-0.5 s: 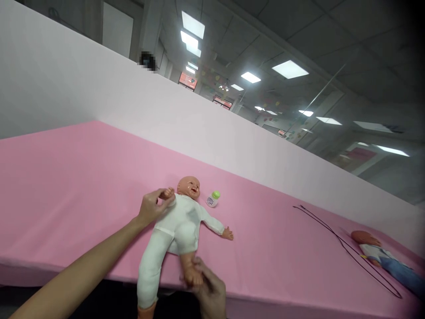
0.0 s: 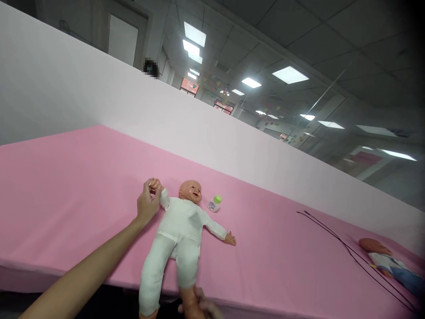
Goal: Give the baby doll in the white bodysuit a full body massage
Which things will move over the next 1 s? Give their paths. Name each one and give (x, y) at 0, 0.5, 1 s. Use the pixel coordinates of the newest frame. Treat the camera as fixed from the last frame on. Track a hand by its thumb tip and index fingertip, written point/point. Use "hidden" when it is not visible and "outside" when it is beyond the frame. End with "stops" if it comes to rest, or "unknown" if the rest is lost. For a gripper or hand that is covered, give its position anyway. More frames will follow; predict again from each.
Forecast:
left hand: (159, 187)/(154, 180) (145, 188)/(144, 185) (180, 199)/(180, 198)

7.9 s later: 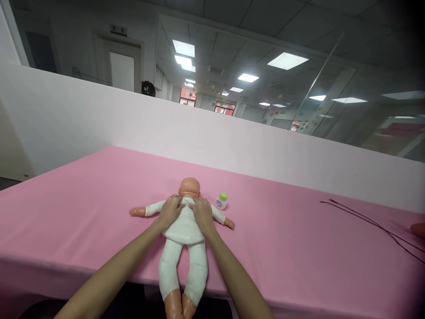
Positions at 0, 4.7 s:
left hand: (181, 202)/(183, 202) (178, 231)/(181, 236)

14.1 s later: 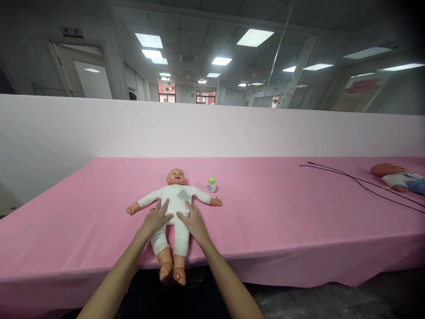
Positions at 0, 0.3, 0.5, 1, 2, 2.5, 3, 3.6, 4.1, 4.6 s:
baby doll in white bodysuit: (175, 205) (174, 205) (174, 205) (174, 205) (174, 205) (174, 205) (181, 206) (183, 208) (180, 208) (179, 207)
left hand: (171, 215)/(168, 201) (192, 196)/(192, 189) (204, 176)/(209, 177) (200, 175)/(206, 178) (166, 188)/(183, 181) (169, 175)/(176, 173) (171, 167)/(175, 170) (174, 172)/(172, 172) stops
right hand: (178, 213)/(184, 201) (199, 197)/(198, 197) (215, 187)/(211, 180) (212, 187)/(209, 178) (169, 191)/(171, 175) (178, 183)/(178, 177) (183, 168)/(182, 171) (182, 173)/(183, 174) stops

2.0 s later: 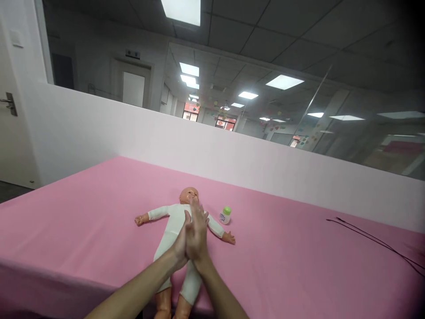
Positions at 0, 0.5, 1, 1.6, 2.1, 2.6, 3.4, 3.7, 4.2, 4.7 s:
left hand: (185, 211)/(202, 206) (188, 195)/(194, 194) (188, 185)/(190, 189) (188, 191)/(186, 189) (187, 190)/(187, 190) (186, 190)/(187, 191) (189, 205)/(183, 194) (182, 198)/(183, 194) stops
right hand: (191, 216)/(193, 197) (195, 207)/(195, 199) (199, 190)/(197, 192) (197, 194)/(196, 194) (197, 194)/(196, 194) (199, 194)/(196, 195) (190, 205)/(197, 195) (196, 202)/(196, 196) (196, 202)/(196, 196) (200, 201)/(196, 196)

